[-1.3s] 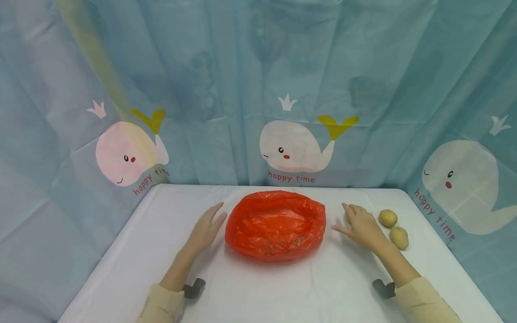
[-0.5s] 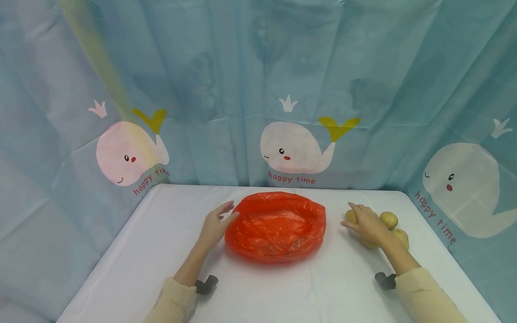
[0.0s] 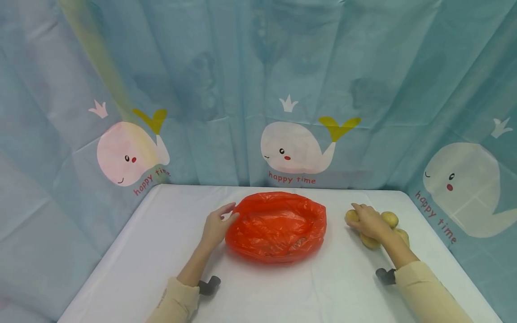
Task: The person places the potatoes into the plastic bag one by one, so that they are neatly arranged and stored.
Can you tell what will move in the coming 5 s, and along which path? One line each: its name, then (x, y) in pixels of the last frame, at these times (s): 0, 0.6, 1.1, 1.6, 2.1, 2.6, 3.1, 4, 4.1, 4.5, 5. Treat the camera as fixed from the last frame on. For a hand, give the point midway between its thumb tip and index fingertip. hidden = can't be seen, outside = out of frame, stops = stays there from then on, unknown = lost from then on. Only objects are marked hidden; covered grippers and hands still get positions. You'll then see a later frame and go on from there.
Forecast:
small yellow potato: (352, 217) (352, 217) (350, 217) (348, 216) (346, 213) (341, 206) (329, 201) (299, 198) (296, 200) (283, 203) (270, 208)
right hand: (347, 215) (347, 217) (345, 216) (343, 216) (340, 212) (333, 205) (321, 200) (291, 200) (287, 201) (273, 205) (261, 210)

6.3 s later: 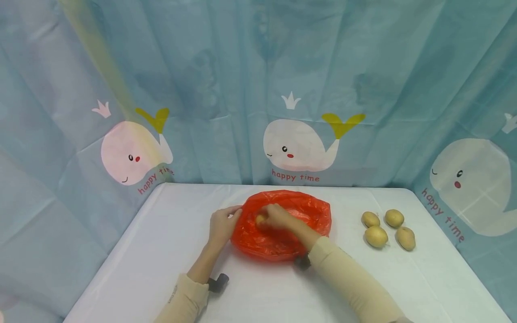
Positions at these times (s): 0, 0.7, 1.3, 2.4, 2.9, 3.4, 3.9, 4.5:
right hand: (251, 222) (256, 221) (263, 217) (288, 208) (307, 204) (325, 200) (337, 199) (350, 203)

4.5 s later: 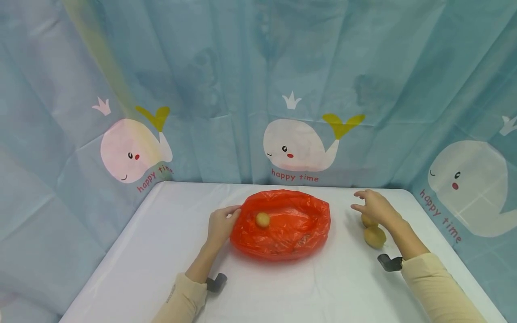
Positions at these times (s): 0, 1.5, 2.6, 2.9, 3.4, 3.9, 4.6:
small yellow potato: (368, 220) (367, 219) (367, 218) (367, 217) (363, 212) (356, 206) (342, 200)
right hand: (349, 203) (364, 217) (364, 218) (363, 217) (357, 212) (350, 207) (335, 201)

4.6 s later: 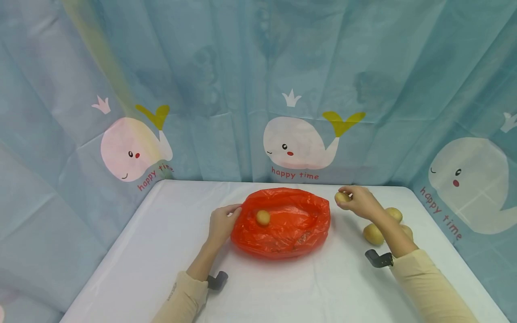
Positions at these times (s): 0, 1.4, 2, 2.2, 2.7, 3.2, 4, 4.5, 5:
small yellow potato: (342, 198) (307, 196) (294, 202) (289, 206) (282, 211) (277, 214) stops
right hand: (335, 199) (297, 198) (285, 205) (281, 207) (271, 213) (267, 217) (267, 217) (268, 215) (275, 211)

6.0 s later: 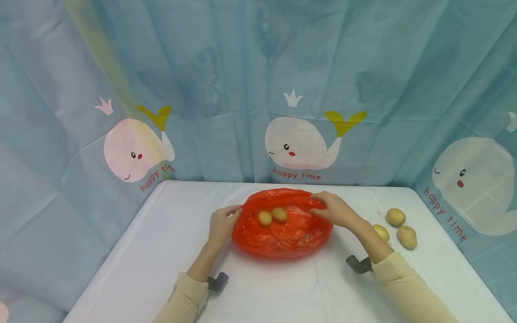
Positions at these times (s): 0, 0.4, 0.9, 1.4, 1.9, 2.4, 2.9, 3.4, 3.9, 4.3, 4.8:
large round yellow potato: (379, 234) (379, 234) (379, 234) (379, 234) (379, 234) (379, 234) (377, 235) (378, 235) (376, 234) (376, 233) (370, 226)
right hand: (306, 207) (321, 206) (337, 208) (349, 212) (359, 221) (367, 226) (371, 231) (371, 233) (370, 233) (371, 232) (363, 226)

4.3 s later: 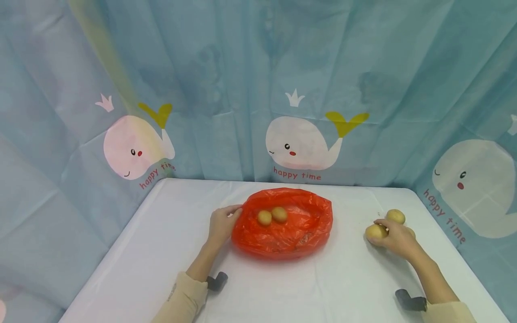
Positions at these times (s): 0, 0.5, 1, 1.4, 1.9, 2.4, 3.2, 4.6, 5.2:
large round yellow potato: (376, 234) (370, 227) (363, 219) (355, 210) (342, 200) (328, 195) (309, 199) (295, 212) (295, 212)
right hand: (371, 233) (363, 226) (356, 218) (346, 209) (333, 200) (320, 196) (300, 199) (286, 213) (286, 214)

